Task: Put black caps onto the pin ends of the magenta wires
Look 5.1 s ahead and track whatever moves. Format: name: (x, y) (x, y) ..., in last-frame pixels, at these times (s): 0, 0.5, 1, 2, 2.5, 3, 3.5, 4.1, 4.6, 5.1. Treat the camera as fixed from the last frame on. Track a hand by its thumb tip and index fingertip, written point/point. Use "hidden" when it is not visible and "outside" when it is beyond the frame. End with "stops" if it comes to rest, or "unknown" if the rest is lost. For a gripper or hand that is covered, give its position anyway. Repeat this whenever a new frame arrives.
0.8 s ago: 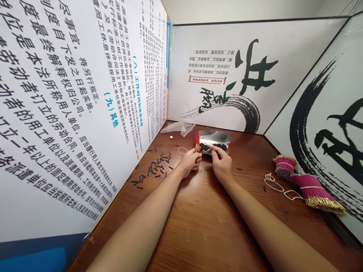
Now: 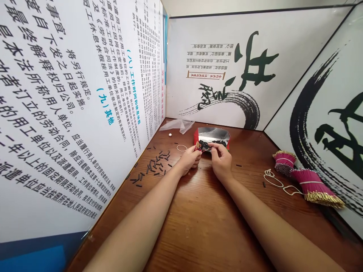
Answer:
left hand: (204, 154)/(200, 152) (205, 153)/(200, 151) (205, 151)/(203, 152) (204, 151)/(201, 152) (203, 150)/(198, 151) (202, 149)/(198, 150) (201, 148)/(196, 150) (199, 146)/(194, 148) (194, 150)/(194, 152) (197, 151)/(196, 153)
right hand: (213, 147)/(208, 145) (212, 148)/(207, 147) (206, 147)/(210, 144) (204, 149)/(208, 144) (207, 150)/(208, 147) (207, 155)/(205, 150) (207, 153)/(206, 155) (204, 158)/(199, 154) (207, 153)/(203, 148) (210, 148)/(209, 145)

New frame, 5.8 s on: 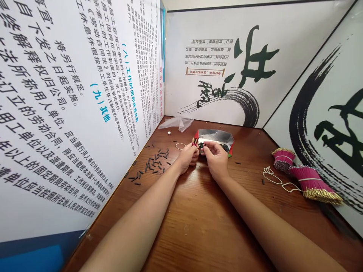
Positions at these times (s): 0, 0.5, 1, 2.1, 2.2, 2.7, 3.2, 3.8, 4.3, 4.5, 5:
left hand: (199, 151)/(196, 150) (205, 149)/(200, 150) (205, 149)/(199, 150) (198, 144)/(193, 148) (197, 145)/(192, 148) (200, 150)/(196, 149) (201, 151)/(197, 150) (200, 150)/(195, 150) (196, 150)/(197, 151) (198, 150)/(197, 151) (200, 147)/(200, 147)
right hand: (203, 146)/(204, 144) (206, 144)/(205, 143) (206, 144)/(205, 143) (200, 147)/(203, 143) (200, 147)/(202, 142) (199, 149)/(200, 139) (200, 149)/(199, 143) (207, 148)/(204, 140) (203, 154)/(199, 153) (203, 154)/(199, 154) (206, 150)/(201, 148)

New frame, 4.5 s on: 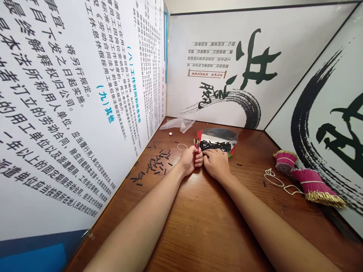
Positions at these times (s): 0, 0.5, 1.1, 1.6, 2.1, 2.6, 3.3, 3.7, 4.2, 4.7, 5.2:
right hand: (205, 155)/(201, 155) (208, 152)/(203, 150) (210, 151)/(206, 152) (211, 152)/(206, 156) (211, 150)/(205, 151) (212, 147)/(207, 147) (204, 150)/(204, 145) (203, 150)/(205, 143) (203, 150)/(202, 144) stops

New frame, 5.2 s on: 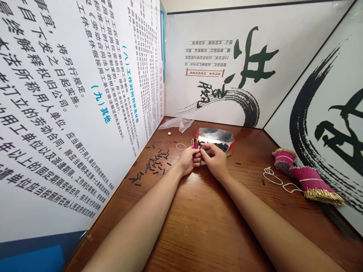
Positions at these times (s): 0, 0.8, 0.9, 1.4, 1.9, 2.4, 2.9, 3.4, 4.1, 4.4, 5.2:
left hand: (203, 150)/(198, 150) (201, 150)/(200, 152) (202, 150)/(200, 152) (203, 152)/(200, 151) (204, 153)/(201, 152) (200, 148)/(198, 149) (198, 148)/(198, 149) (199, 149)/(198, 150) (203, 149)/(198, 150) (207, 151)/(201, 150) (210, 153)/(202, 151)
right hand: (201, 150)/(200, 145) (204, 150)/(201, 142) (204, 151)/(201, 142) (205, 150)/(203, 143) (203, 148)/(204, 150) (210, 148)/(206, 145) (203, 155)/(201, 154) (202, 156)/(199, 153) (209, 146)/(206, 142) (212, 144)/(212, 142) (214, 143)/(214, 142)

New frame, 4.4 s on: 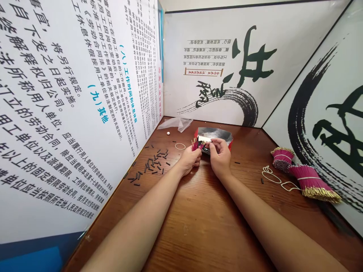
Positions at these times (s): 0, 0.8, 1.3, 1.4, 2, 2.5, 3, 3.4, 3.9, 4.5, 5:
left hand: (206, 151)/(200, 149) (208, 153)/(200, 151) (209, 153)/(201, 151) (209, 153)/(201, 151) (206, 148)/(199, 149) (206, 148)/(200, 148) (204, 148)/(198, 147) (204, 146)/(195, 148) (204, 147)/(196, 148) (197, 148)/(194, 153) (199, 148)/(195, 150)
right hand: (210, 143)/(210, 141) (212, 142)/(212, 141) (212, 142)/(212, 141) (212, 142)/(212, 141) (205, 145)/(207, 142) (203, 146)/(205, 143) (208, 149)/(205, 142) (201, 157)/(199, 151) (204, 153)/(202, 148) (201, 156)/(199, 151) (202, 156)/(199, 152)

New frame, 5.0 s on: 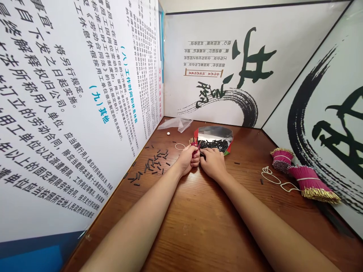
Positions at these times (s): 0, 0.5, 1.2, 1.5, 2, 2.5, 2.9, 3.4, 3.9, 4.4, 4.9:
right hand: (202, 156)/(198, 152) (205, 151)/(202, 145) (212, 145)/(208, 144) (214, 144)/(209, 143) (215, 144)/(209, 143) (214, 144)/(208, 144) (207, 145)/(208, 140) (205, 145)/(209, 143) (203, 146)/(207, 144) (209, 147)/(208, 140) (200, 157)/(198, 150)

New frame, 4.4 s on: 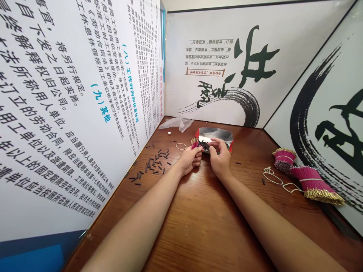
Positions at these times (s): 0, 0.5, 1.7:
right hand: (210, 147)/(210, 140) (201, 157)/(199, 150) (208, 149)/(204, 146)

